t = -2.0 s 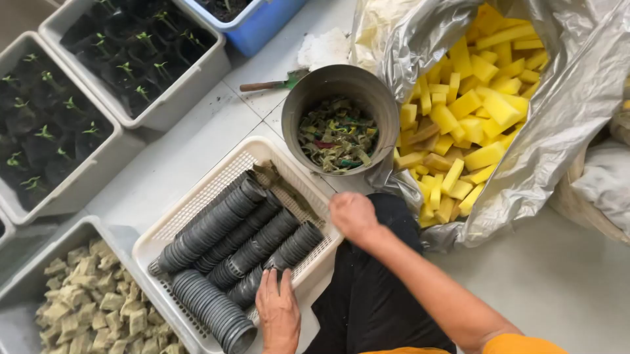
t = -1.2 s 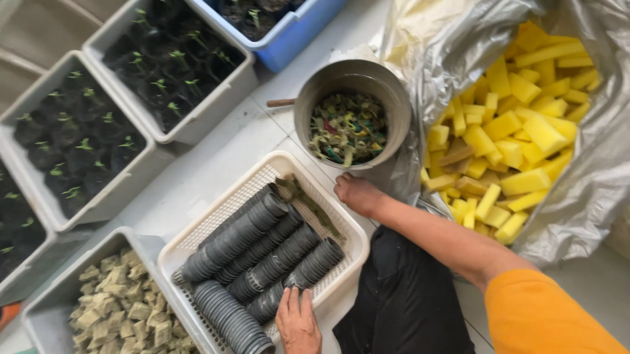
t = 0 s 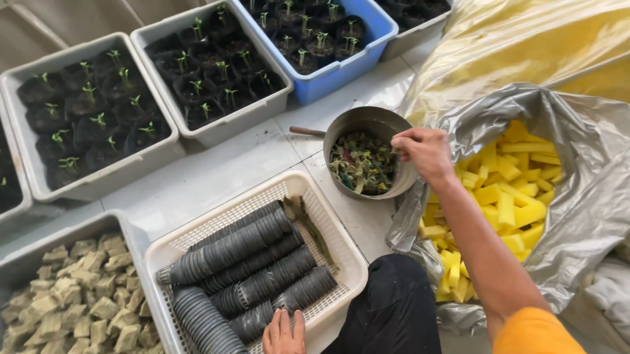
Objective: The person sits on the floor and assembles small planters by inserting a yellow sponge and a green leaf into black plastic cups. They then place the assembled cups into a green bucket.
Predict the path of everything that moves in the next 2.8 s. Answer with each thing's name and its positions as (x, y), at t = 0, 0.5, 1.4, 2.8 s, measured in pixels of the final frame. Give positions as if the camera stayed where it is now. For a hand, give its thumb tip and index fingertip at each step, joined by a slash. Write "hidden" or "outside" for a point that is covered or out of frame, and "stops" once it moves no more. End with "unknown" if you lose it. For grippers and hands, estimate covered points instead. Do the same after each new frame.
left hand: (297, 326)/(297, 312) (291, 331)/(291, 303) (289, 347)/(289, 310) outside
right hand: (398, 137)/(396, 133) (372, 183)/(375, 175) (316, 275)/(312, 270) (293, 235)/(296, 235)

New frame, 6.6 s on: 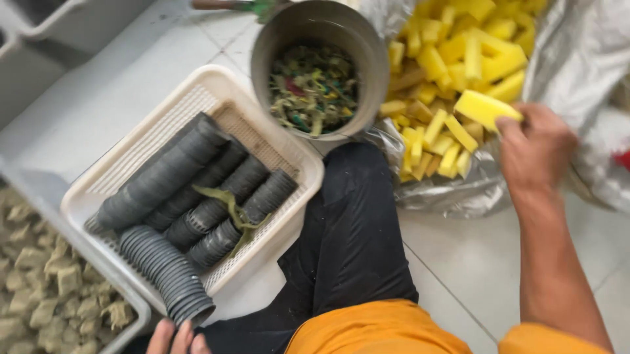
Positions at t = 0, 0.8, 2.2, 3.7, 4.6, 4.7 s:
yellow sponge piece: (486, 109) (166, 339) (246, 273) (228, 259) (254, 266) (250, 268)
green leaf-like strip: hidden (208, 254) (250, 272) (233, 282) (255, 278) (253, 274)
left hand: (196, 331)/(186, 325) (168, 350)/(164, 327) (239, 271)/(250, 263) (216, 261)/(237, 252) (239, 266)/(261, 266) (233, 264)/(256, 261)
right hand: (505, 121)/(509, 113) (225, 223)/(223, 212) (236, 230)/(229, 220) (231, 286)/(212, 278) (247, 251)/(239, 244) (246, 249)/(239, 243)

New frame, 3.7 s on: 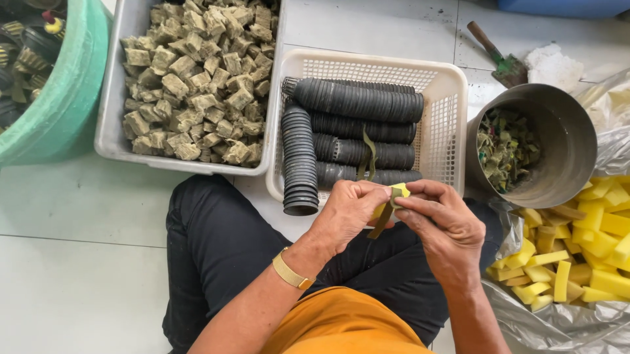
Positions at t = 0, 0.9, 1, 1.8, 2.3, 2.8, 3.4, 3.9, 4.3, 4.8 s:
yellow sponge piece: (392, 196) (402, 217) (398, 215) (370, 186) (288, 164) (211, 159) (107, 124) (191, 117) (200, 113) (207, 114)
green leaf-like strip: (386, 213) (389, 226) (390, 222) (406, 203) (304, 188) (226, 173) (141, 140) hidden hidden hidden
tan rockwool cube: hidden hidden hidden hidden hidden hidden (232, 96) (225, 117) (212, 124) (212, 122)
left hand: (388, 189)/(398, 197) (396, 207)/(403, 221) (394, 202)/(402, 215) (367, 197)/(381, 169) (286, 174)/(291, 156) (207, 164)/(209, 154) (107, 127)/(100, 115) (198, 126)/(189, 111) (205, 129)/(201, 115) (214, 127)/(208, 116)
right hand: (401, 213)/(402, 196) (410, 203)/(409, 193) (409, 201)/(409, 192) (423, 201)/(419, 191) (313, 168)/(313, 159) (215, 170)/(214, 159) (243, 104)/(229, 93) (233, 115)/(227, 102) (221, 133)/(212, 108) (223, 127)/(220, 106)

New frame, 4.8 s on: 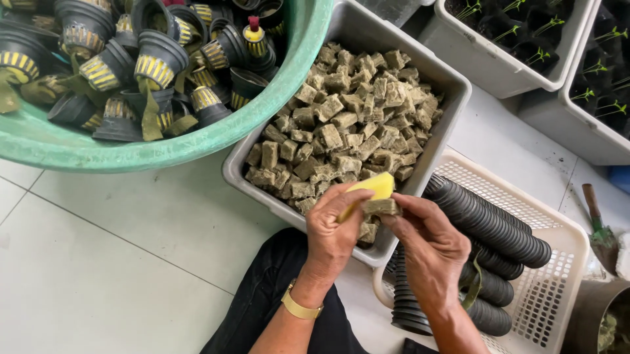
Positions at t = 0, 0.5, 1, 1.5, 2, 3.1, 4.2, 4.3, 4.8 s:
yellow sponge piece: (368, 191) (373, 198) (380, 206) (387, 210) (370, 194) (382, 212) (325, 199) (313, 196) (304, 187)
tan rockwool cube: (380, 206) (386, 209) (392, 210) (390, 218) (369, 201) (392, 214) (327, 200) (314, 196) (304, 186)
left hand: (366, 205)/(372, 195) (372, 209)/(374, 187) (385, 226)/(385, 201) (391, 233)/(395, 209) (372, 213)/(370, 189) (394, 233)/(391, 203) (330, 205)/(319, 189) (320, 201)/(307, 188) (308, 193)/(296, 177)
right hand: (392, 219)/(398, 197) (395, 222)/(399, 199) (404, 220)/(402, 202) (404, 222)/(405, 209) (422, 215)/(418, 202) (408, 230)/(411, 221) (425, 206)/(423, 199) (406, 212)/(403, 201) (381, 212)/(382, 198)

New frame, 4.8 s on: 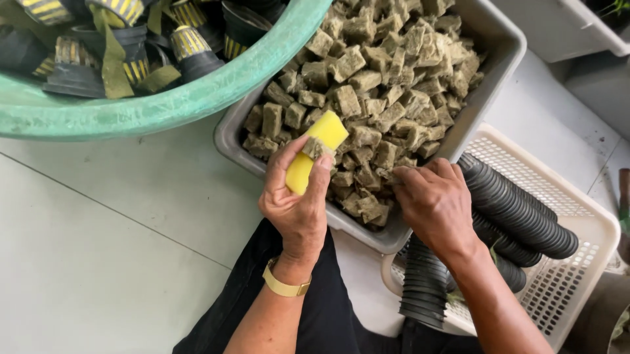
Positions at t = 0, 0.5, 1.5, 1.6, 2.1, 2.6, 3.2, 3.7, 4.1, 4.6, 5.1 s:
yellow sponge piece: (316, 151) (340, 158) (360, 173) (356, 180) (401, 210) (393, 215) (373, 193) (375, 178) (377, 184) (411, 190) (433, 209)
tan rockwool cube: (317, 150) (348, 158) (369, 171) (364, 177) (401, 215) (406, 218) (383, 190) (388, 178) (391, 185) (406, 204) (433, 213)
tan rockwool cube: (395, 180) (404, 194) (392, 181) (406, 173) (411, 174) (415, 183) (444, 171) (405, 181) (401, 188) (414, 204) (452, 233)
left hand: (321, 160)/(307, 138) (354, 172)/(346, 150) (373, 184)/(364, 148) (372, 191)/(367, 153) (399, 231)/(414, 187) (404, 236)/(411, 185) (385, 207)/(386, 165) (391, 194)/(383, 166) (393, 201)/(386, 171) (414, 219)/(412, 188) (427, 222)/(432, 199)
right hand: (398, 187)/(400, 171) (416, 196)/(413, 179) (410, 186)/(405, 176) (421, 180)/(416, 171) (425, 188)/(424, 183) (429, 187)/(424, 179) (458, 175)/(454, 169) (409, 194)/(415, 188) (409, 199)/(413, 195) (423, 203)/(416, 200) (466, 261)/(483, 240)

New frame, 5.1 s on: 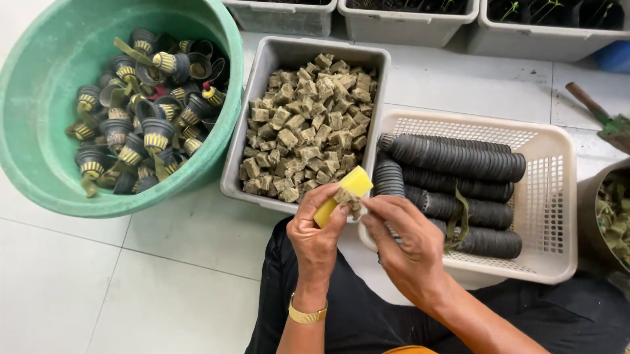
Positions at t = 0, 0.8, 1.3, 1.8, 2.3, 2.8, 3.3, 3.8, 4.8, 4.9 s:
yellow sponge piece: (344, 195) (369, 233) (390, 269) (412, 272) (414, 272) (416, 270) (423, 271) (423, 260) (409, 266) (411, 264)
tan rockwool cube: (345, 198) (371, 239) (415, 274) (432, 281) (426, 274) (424, 266) (432, 265) (427, 255) stops
tan rockwool cube: (355, 206) (377, 249) (419, 281) (436, 285) (429, 276) (426, 268) (434, 268) (432, 262) (423, 257) (425, 256)
left hand: (344, 206)/(339, 189) (367, 251)/(358, 212) (409, 289)/(398, 228) (433, 299)/(423, 252) (436, 294)/(435, 258) (425, 284)/(424, 274) (435, 281)/(433, 267) (423, 273)/(426, 263) (417, 272)/(413, 226) (417, 271)/(412, 216)
right hand: (365, 220)/(364, 201) (397, 255)/(417, 209) (422, 298)/(410, 257) (443, 290)/(434, 265) (436, 274)/(431, 264) (434, 273)/(427, 264) (438, 270)/(435, 262) (443, 267)/(438, 241) (428, 266)/(427, 238) (423, 271)/(417, 240)

